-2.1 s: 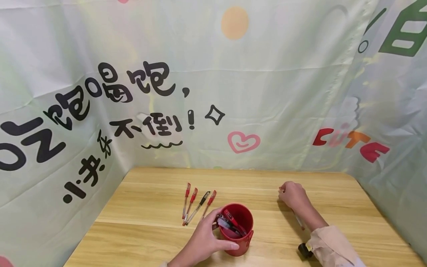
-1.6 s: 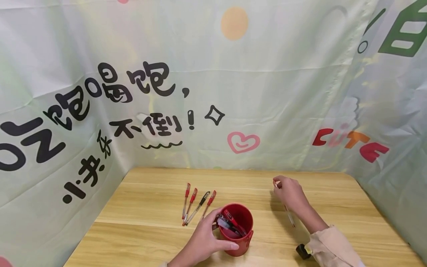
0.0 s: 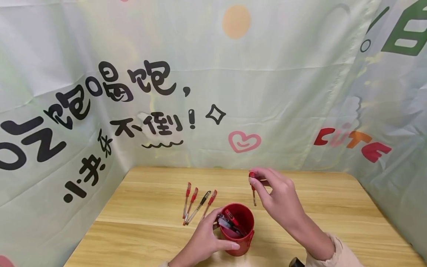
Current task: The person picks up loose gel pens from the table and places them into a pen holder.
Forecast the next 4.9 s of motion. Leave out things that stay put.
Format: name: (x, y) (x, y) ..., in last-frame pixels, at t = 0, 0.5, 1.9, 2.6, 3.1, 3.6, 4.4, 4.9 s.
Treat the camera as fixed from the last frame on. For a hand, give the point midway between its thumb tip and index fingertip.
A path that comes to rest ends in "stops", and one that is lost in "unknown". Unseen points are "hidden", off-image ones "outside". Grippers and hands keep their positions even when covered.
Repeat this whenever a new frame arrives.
red gel pen: (254, 188) (246, 195) (238, 213) (237, 212) (239, 220) stops
right hand: (253, 179) (247, 187) (238, 210) (235, 209) (244, 209) (245, 221) (241, 225) (241, 224)

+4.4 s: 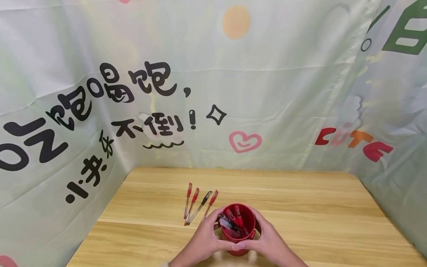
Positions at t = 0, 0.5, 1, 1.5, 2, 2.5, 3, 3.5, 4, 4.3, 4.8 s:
red gel pen: (187, 200) (187, 200) (187, 200) (187, 200) (190, 200) (190, 198) (188, 198) (187, 194) (195, 189) (206, 186) (219, 186)
left hand: (239, 225) (232, 226) (211, 197) (195, 195) (193, 196) (191, 194) (192, 195) (190, 193) (200, 182) (212, 181) (224, 180)

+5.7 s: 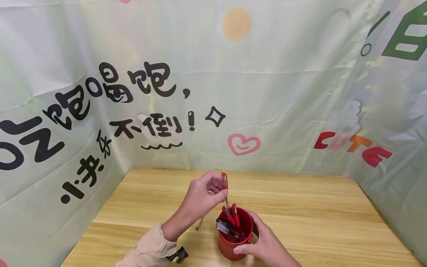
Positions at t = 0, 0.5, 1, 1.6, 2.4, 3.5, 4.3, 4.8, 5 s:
red gel pen: (227, 200) (230, 212) (231, 216) stops
left hand: (229, 189) (231, 205) (231, 211) (227, 200) (211, 191) (196, 198) stops

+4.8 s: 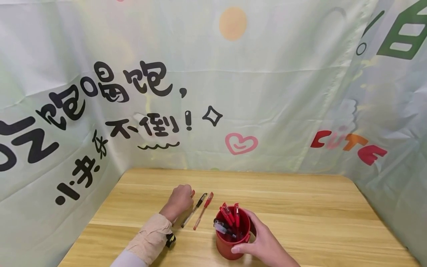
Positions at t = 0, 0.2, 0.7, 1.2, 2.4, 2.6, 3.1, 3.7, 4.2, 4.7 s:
red gel pen: (183, 208) (184, 206) (185, 201) (188, 198) (213, 198) (214, 199) (215, 200) (219, 200) (224, 208) (228, 214)
left hand: (191, 199) (191, 199) (196, 192) (200, 185) (219, 181) (220, 183) (221, 186) (224, 186) (228, 198) (230, 204)

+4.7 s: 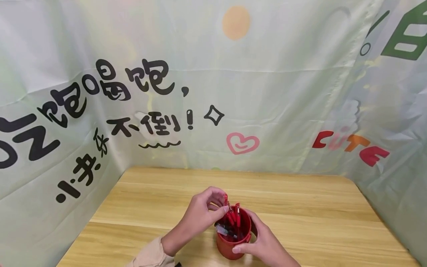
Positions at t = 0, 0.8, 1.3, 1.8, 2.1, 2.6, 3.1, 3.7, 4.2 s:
left hand: (231, 204) (230, 206) (223, 193) (214, 180) (211, 181) (207, 190) (207, 194) (202, 199) (201, 201)

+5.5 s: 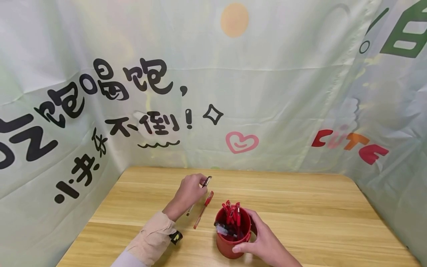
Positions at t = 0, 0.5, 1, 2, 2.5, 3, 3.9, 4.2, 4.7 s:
black gel pen: (199, 195) (208, 191) (217, 193) (223, 206) (225, 214) stops
left hand: (210, 185) (217, 178) (224, 179) (228, 194) (228, 205) (228, 209) (223, 201) (220, 195) (219, 190)

